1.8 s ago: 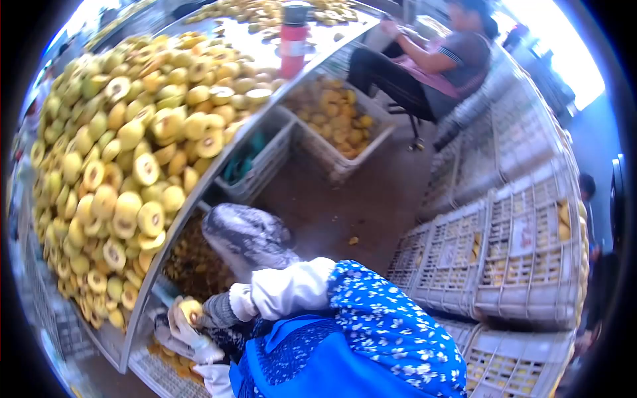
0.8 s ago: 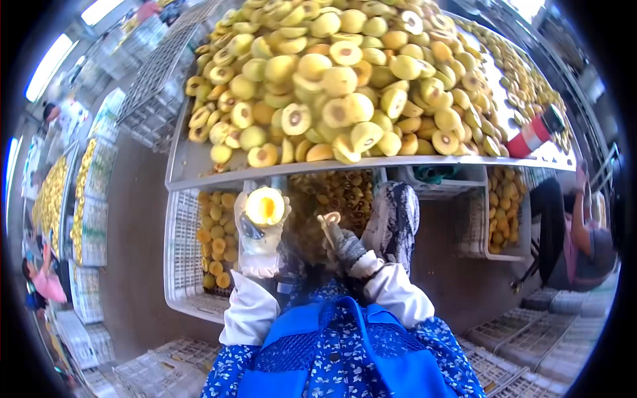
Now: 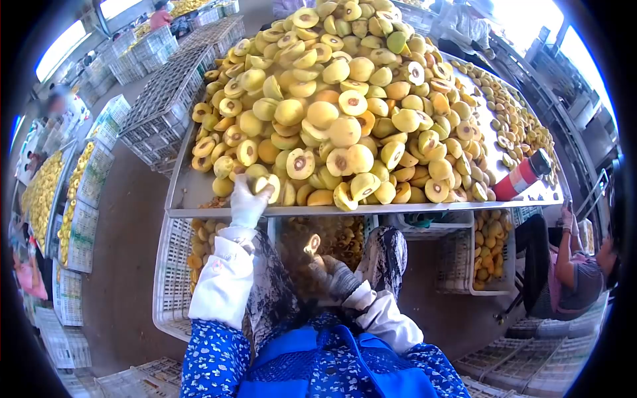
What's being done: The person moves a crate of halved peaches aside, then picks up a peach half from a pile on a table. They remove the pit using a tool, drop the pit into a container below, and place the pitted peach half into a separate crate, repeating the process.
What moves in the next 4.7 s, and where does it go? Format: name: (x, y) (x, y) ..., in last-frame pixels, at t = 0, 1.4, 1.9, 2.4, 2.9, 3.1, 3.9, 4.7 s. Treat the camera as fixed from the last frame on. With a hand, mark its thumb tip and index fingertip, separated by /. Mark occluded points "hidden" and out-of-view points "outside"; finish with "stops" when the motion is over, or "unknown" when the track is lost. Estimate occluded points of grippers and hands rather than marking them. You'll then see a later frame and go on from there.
pitting tool: (315, 251) (311, 265) (307, 261) (315, 276) (321, 304) (327, 301) (318, 270) (316, 263)
yellow peach half: (265, 187) (299, 252) (303, 253) (308, 262) (312, 279) (327, 278) hidden hidden
yellow peach half: (289, 193) (289, 193) (289, 193) (289, 193) (289, 193) (289, 193) (287, 190) (264, 246)
left hand: (266, 185)/(252, 177) (278, 237)/(299, 238) (284, 243)/(301, 245) (304, 248)/(309, 243) (323, 273)/(324, 270) (320, 264)/(329, 266) (291, 199)/(283, 191) (250, 242)/(264, 232)
right hand: (311, 264)/(312, 263) (310, 274)/(316, 269) (310, 265)/(318, 269) (322, 267)/(312, 288) (326, 295)/(322, 314) (330, 293)/(323, 310) (320, 268)/(318, 280) (295, 241)/(297, 228)

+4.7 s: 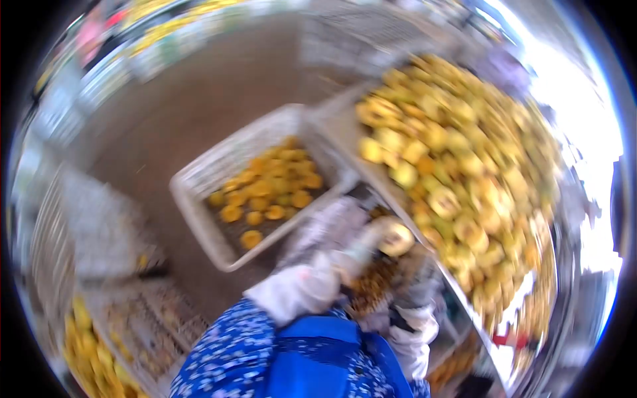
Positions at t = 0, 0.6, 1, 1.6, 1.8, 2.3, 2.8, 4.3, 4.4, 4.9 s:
pitting tool: (391, 278) (401, 274) (403, 278) (399, 278) (402, 284) (404, 288) hidden (402, 266) (403, 265) (407, 273)
yellow peach half: (395, 239) (409, 266) (415, 270) (410, 274) (408, 278) (416, 280) (391, 259) hidden hidden hidden
yellow peach half: (416, 153) (416, 153) (416, 153) (416, 153) (416, 153) (416, 153) (416, 153) (417, 263) (416, 261) (411, 265)
left hand: (394, 227)/(405, 230) (412, 257)/(413, 253) (417, 253)/(420, 256) (414, 257)/(414, 261) (415, 261)/(414, 266) (421, 272)/(420, 271) (389, 230)/(398, 240) (422, 251)/(422, 251) (421, 249)/(421, 250) (414, 252)/(415, 252)
right hand: (413, 255)/(415, 246) (397, 281)/(398, 279) (397, 283)/(398, 279) (400, 284)/(391, 276) (405, 287)/(393, 283) (397, 287)/(385, 293) (395, 288)/(380, 294) (401, 275)/(397, 268) (400, 274)/(395, 268) (405, 278)/(392, 277)

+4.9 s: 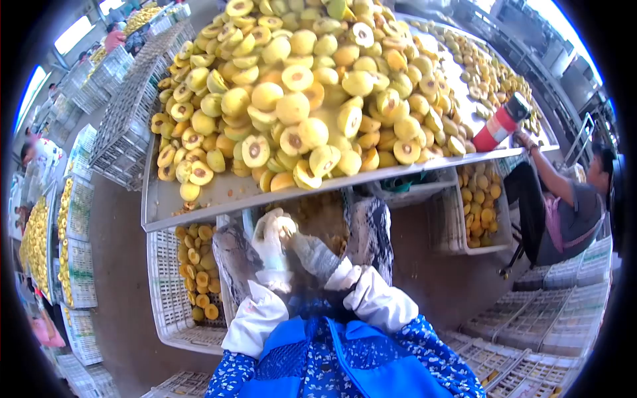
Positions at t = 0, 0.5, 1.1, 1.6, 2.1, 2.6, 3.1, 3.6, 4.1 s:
pitting tool: (290, 235) hidden hidden (298, 262) (290, 272) (268, 245) (293, 239) (306, 238) (308, 244)
yellow peach half: (285, 226) (285, 229) (301, 239) (306, 251) (279, 253) (175, 253) hidden hidden hidden
yellow peach half: (200, 173) (200, 173) (200, 173) (200, 173) (200, 173) (200, 173) (200, 178) (221, 207) (263, 230)
left hand: (273, 217)/(277, 213) (282, 219)/(284, 216) (301, 232)/(305, 227) (298, 243)/(307, 237) (264, 235)/(285, 230) (163, 241)/(167, 237) (207, 187)/(197, 169) (222, 200)/(227, 193) (239, 225)/(259, 215)
right hand: (290, 242)/(286, 250) (292, 242)/(286, 249) (307, 261)/(312, 278) (308, 262)/(312, 281) (289, 279)/(284, 273) (274, 266)/(271, 260) (293, 248)/(293, 245) (307, 249)/(302, 243) (309, 247)/(296, 254)

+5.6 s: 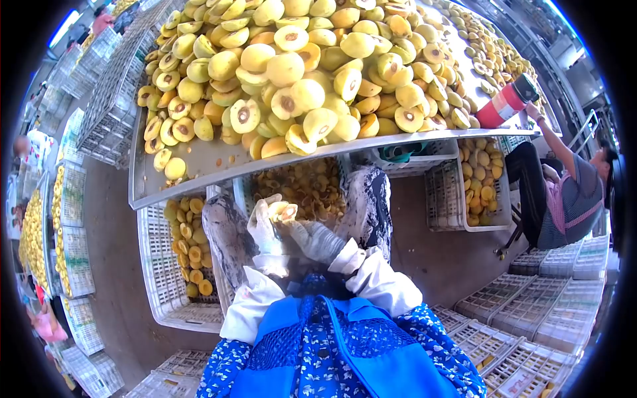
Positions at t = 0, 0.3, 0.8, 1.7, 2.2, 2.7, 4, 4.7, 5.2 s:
pitting tool: (286, 222) (289, 222) (284, 222) (275, 222) (271, 222) (265, 187) (274, 216) (275, 215) (277, 240)
yellow peach half: (175, 168) (175, 168) (175, 168) (175, 168) (201, 148) (240, 184) (268, 206) stops
left hand: (261, 201)/(276, 199) (267, 201)/(280, 202) (275, 207)/(284, 206) (150, 193)/(134, 191) (204, 157)/(186, 143) (212, 179)/(240, 168) (250, 199)/(263, 189) (250, 202)/(267, 195) (261, 205)/(266, 201)
right hand: (292, 227)/(285, 231) (292, 232)/(288, 237) (295, 244)/(290, 233) (285, 211)/(279, 236) (275, 221)/(277, 234) (276, 203)/(276, 199) (280, 218)/(270, 224) (281, 231)/(281, 222) (275, 229)/(265, 243)

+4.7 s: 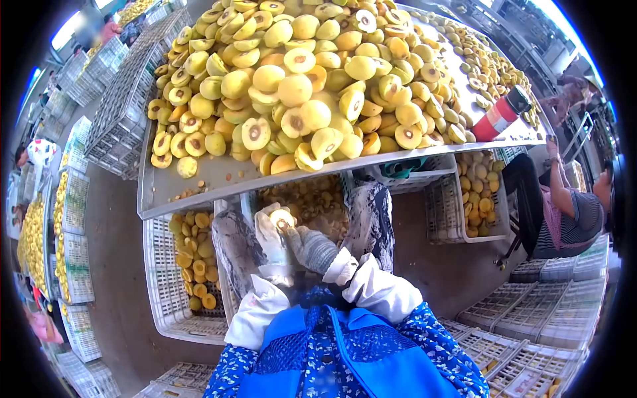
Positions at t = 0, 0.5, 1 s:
pitting tool: (284, 228) (288, 250) (302, 268)
yellow peach half: (282, 219) (278, 223) (296, 243)
left hand: (261, 214)/(277, 208) (272, 217)/(276, 214) (291, 231)/(300, 233)
right hand: (290, 242)/(290, 235) (286, 239)/(276, 252) (306, 258)/(307, 280)

